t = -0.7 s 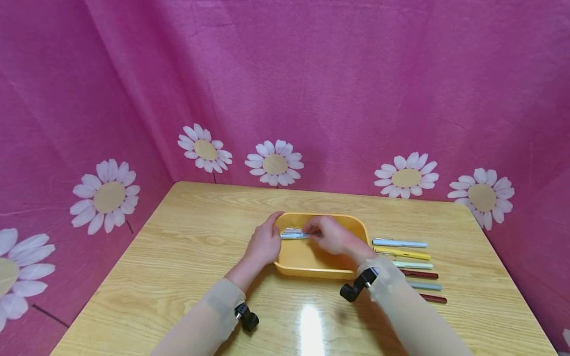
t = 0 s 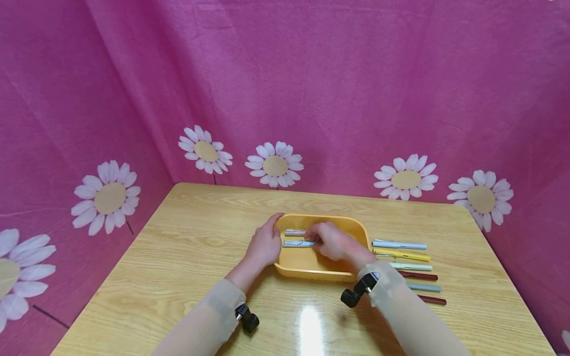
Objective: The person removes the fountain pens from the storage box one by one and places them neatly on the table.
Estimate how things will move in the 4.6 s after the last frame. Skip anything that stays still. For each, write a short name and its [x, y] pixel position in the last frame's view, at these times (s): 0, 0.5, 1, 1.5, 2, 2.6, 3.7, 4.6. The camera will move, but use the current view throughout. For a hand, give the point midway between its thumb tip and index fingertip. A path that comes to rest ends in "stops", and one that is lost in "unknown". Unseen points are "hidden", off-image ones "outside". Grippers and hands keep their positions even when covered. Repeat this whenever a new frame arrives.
light blue fountain pen: [308, 243] [315, 235] [336, 234] [364, 243] [383, 260] [402, 281] [413, 304] [413, 305]
right hand: [313, 239] [320, 235] [339, 235] [367, 244] [385, 261] [401, 280] [413, 299] [413, 302]

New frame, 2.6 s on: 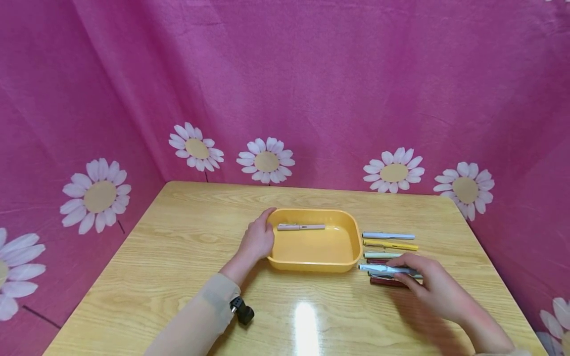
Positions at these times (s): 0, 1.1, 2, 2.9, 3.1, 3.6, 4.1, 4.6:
light blue fountain pen: [389, 269] [400, 291] stops
right hand: [389, 269] [401, 287] [401, 290] [360, 248] [346, 240] [323, 232] [311, 228] [307, 229]

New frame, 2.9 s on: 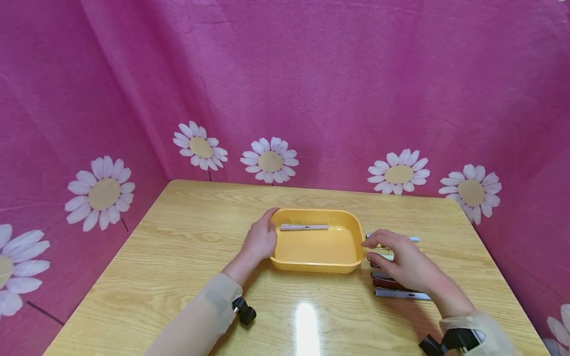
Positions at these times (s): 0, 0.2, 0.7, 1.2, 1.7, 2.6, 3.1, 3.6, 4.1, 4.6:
pale pink fountain pen: [305, 227] [305, 227] [305, 227] [305, 227] [305, 227] [306, 235] [311, 232] [324, 229] [344, 233] [364, 241]
right hand: [364, 250] [350, 242] [327, 233] [314, 229] [310, 230] [314, 233] [320, 232] [331, 230] [350, 235] [368, 242]

